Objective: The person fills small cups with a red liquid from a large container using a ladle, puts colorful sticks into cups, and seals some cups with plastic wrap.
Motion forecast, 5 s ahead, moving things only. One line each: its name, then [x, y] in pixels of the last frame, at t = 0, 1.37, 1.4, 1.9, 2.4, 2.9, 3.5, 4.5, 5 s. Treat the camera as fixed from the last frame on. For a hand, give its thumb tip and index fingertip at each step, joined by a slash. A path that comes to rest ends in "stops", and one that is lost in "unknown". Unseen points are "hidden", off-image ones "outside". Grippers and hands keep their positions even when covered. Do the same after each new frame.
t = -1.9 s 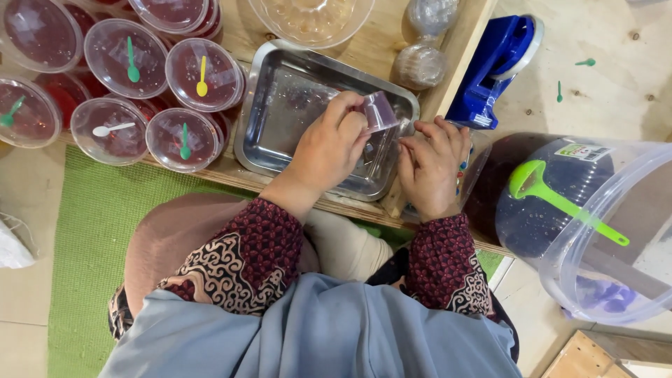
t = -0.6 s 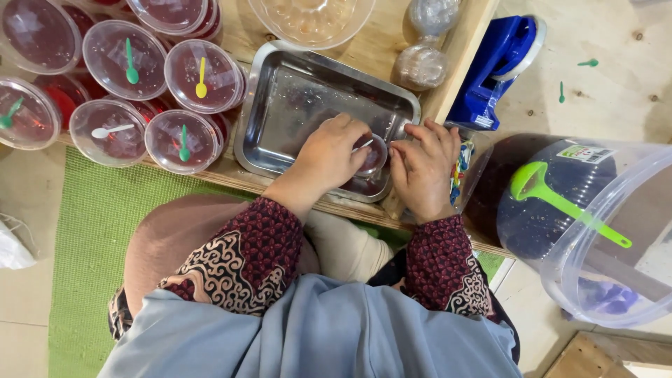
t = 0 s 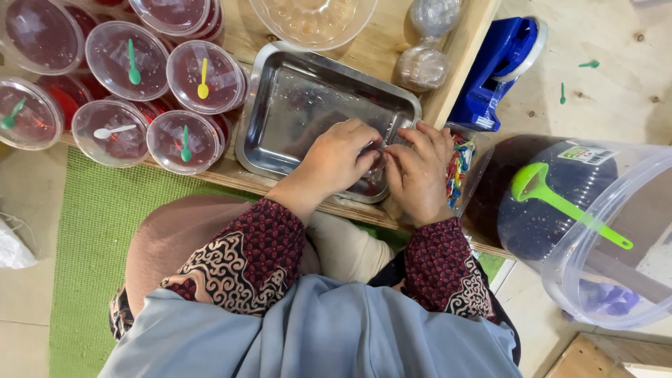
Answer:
small lidded cup of red liquid: [371, 160] [367, 154] [368, 153] [368, 152] [369, 154] [367, 155] [368, 156] [361, 153] [360, 151]
left hand: [375, 156]/[376, 141] [365, 143]/[366, 131] [365, 143]/[366, 131] [361, 142]/[363, 128] [361, 144]/[364, 129] [359, 146]/[362, 131] [356, 162]/[353, 149] [353, 154]/[351, 156] [354, 155]/[354, 156]
right hand: [385, 152]/[387, 150] [429, 139]/[429, 139] [436, 139]/[435, 138] [458, 158]/[458, 157] [458, 155]/[480, 162] [487, 118]/[486, 112] [498, 111]/[494, 112] [466, 126]/[464, 130] [463, 137]/[465, 138]

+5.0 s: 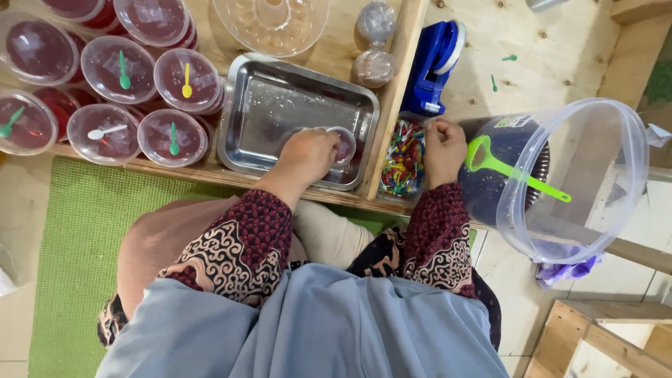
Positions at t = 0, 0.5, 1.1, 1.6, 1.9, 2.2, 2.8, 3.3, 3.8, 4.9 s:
small lidded cup of red liquid: [339, 145] [341, 146] [343, 149] [345, 150] [346, 148] [346, 149] [348, 150] [348, 146] [343, 140] [353, 128]
left hand: [334, 149]/[334, 151] [335, 156]/[334, 152] [333, 150]/[334, 149] [335, 155]/[330, 138] [334, 155]/[330, 140] [335, 155]/[330, 140] [334, 152]/[339, 140] [334, 146]/[342, 149] [331, 159]/[343, 144] [324, 268]/[330, 244]
right hand: [428, 128]/[431, 129] [370, 151]/[371, 149] [355, 147]/[358, 146] [349, 151]/[351, 150] [347, 152]/[350, 149] [347, 150]/[352, 146] [358, 144]/[356, 141] [350, 169]/[349, 151] [342, 166]/[346, 147] [360, 221]/[371, 205]

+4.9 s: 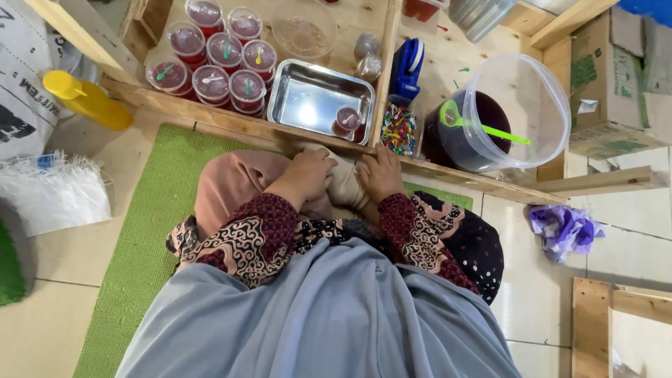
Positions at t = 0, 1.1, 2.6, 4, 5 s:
small lidded cup of red liquid: [348, 121] [348, 121] [333, 86] [177, 15] [177, 15]
tiny white plastic spoon: [348, 119] [348, 119] [334, 84] [177, 16] [177, 16]
left hand: [330, 178]/[334, 164] [333, 149]/[337, 124] [327, 130]/[329, 132] [298, 72]/[259, 48] [339, 138]/[338, 123]
right hand: [356, 168]/[364, 157] [357, 134]/[363, 116] [330, 100]/[335, 83] [233, 32]/[235, 9] [336, 139]/[348, 139]

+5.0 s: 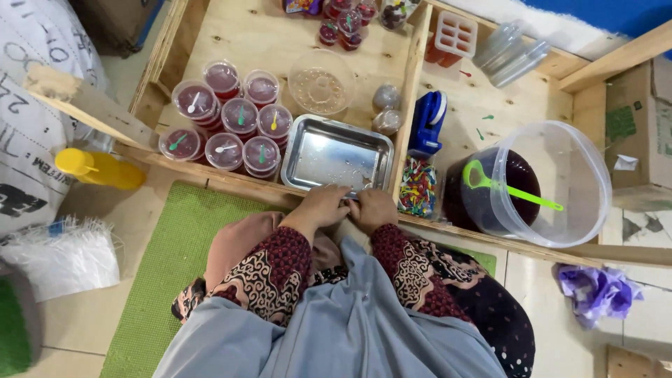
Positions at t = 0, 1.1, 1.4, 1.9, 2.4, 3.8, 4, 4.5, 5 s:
stack of small clear cups: [386, 122] [386, 122] [386, 122] [386, 122] [381, 121] [382, 197] [381, 201] [405, 204] hidden
small clear cup with hinged lid: hidden hidden hidden hidden hidden [374, 193] [373, 197] [354, 189] [352, 188]
left hand: [349, 208]/[349, 190] [347, 208]/[350, 190] [347, 207]/[350, 189] [353, 192]/[355, 167] [357, 183]/[360, 160] [372, 204]/[375, 195] [373, 210]/[377, 203] [342, 191]/[346, 187] [338, 191]/[343, 188]
right hand: [348, 202]/[360, 199] [348, 201]/[361, 200] [347, 200]/[360, 198] [370, 163]/[372, 161] [374, 125]/[385, 106] [379, 212]/[397, 188] [379, 217]/[395, 193] [401, 217]/[419, 199] [385, 218]/[393, 197]

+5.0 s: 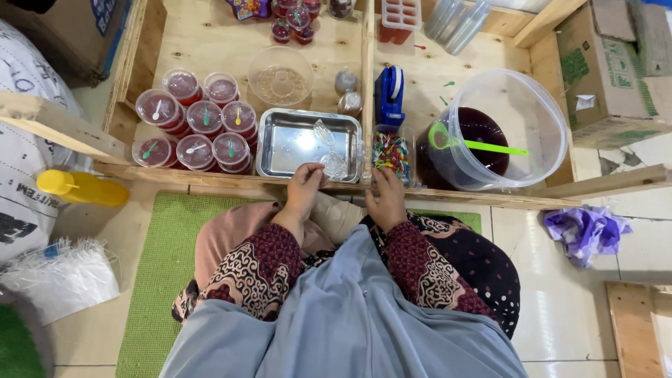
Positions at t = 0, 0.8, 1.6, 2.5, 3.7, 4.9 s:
green plastic ladle: [475, 144] [475, 144] [475, 144] [475, 144] [475, 140] [496, 136]
stack of small clear cups: hidden hidden hidden [353, 89] [378, 91] [378, 91]
small clear cup with hinged lid: [332, 166] [348, 169] [355, 175] [356, 159] [374, 160] [417, 159]
left hand: [319, 171]/[323, 167] [333, 175]/[338, 170] [346, 181]/[348, 170] [362, 197]/[367, 169] [386, 201]/[394, 178] [417, 176]/[409, 145]
right hand: [369, 190]/[372, 168] [361, 188]/[371, 169] [360, 189]/[366, 169] [353, 99]/[357, 91] [503, 150]/[501, 142] [532, 144]/[525, 144]

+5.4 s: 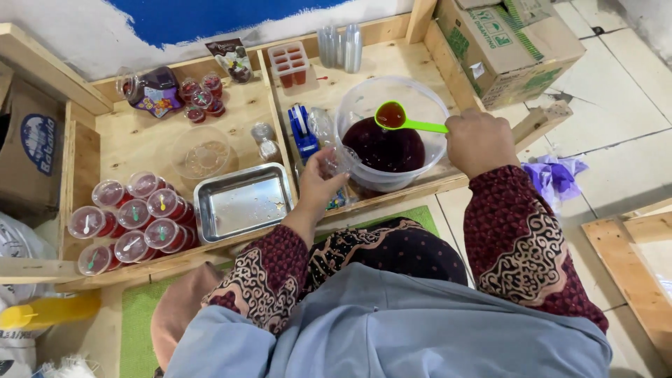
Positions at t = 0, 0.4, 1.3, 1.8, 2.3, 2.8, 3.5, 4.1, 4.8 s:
green plastic ladle: [417, 124] [429, 113] [427, 102] [421, 111] [399, 144] [399, 134] [410, 107] [414, 115] [337, 147]
small clear cup with hinged lid: [335, 163] [370, 136] [381, 126] [368, 136] [354, 147] [349, 147] [367, 134] [364, 142] [328, 183]
left hand: [351, 178]/[332, 150] [381, 153]/[363, 129] [396, 140]/[375, 118] [381, 149]/[359, 126] [365, 161]/[343, 137] [363, 162]/[339, 138] [380, 148]/[358, 124] [379, 156]/[357, 131] [341, 201]/[318, 170]
right hand: [456, 130]/[459, 130] [472, 123]/[478, 124] [479, 121]/[469, 114] [463, 127]/[461, 123] [419, 138]/[420, 145] [435, 139]/[435, 141] [462, 126]/[460, 125] [454, 136]/[455, 132] [322, 229]/[311, 229]

